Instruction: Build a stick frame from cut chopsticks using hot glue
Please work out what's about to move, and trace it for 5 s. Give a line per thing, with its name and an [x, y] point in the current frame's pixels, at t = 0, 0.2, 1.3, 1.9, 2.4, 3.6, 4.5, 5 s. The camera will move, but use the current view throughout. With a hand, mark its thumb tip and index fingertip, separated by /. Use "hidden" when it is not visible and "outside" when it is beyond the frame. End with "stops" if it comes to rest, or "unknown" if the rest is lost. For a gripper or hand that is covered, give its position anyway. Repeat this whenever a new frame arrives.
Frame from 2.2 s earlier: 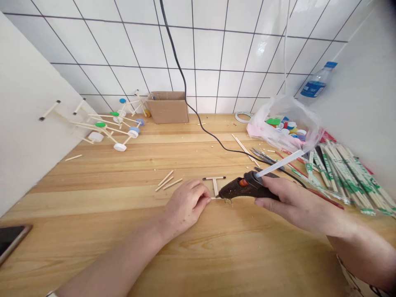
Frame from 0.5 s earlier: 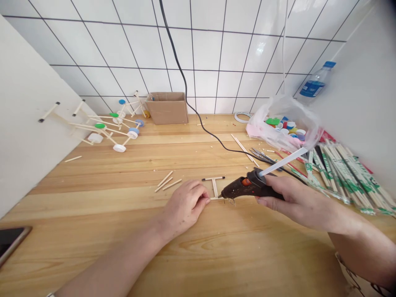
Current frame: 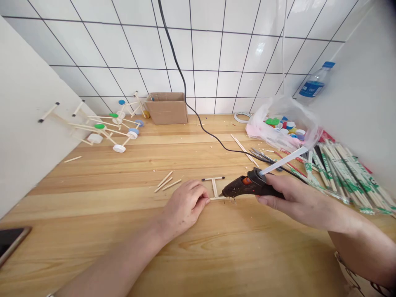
black and orange hot glue gun: [251, 185] [253, 182] hidden [229, 130] [215, 139] stops
left hand: [206, 196]/[206, 203] [206, 196]/[206, 203] [206, 196]/[206, 203] [206, 197]/[206, 203] [206, 197]/[207, 202] [206, 197]/[206, 203] [205, 195]/[210, 198] [208, 198]/[219, 195]

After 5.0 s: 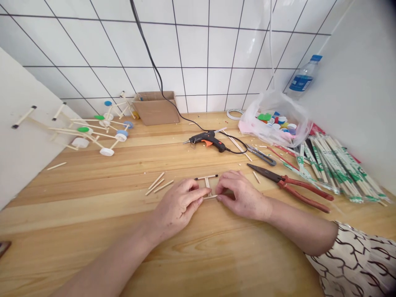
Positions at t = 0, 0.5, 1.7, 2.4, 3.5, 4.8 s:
left hand: [201, 197]/[212, 193] [203, 199]/[212, 193] [198, 195]/[199, 202] stops

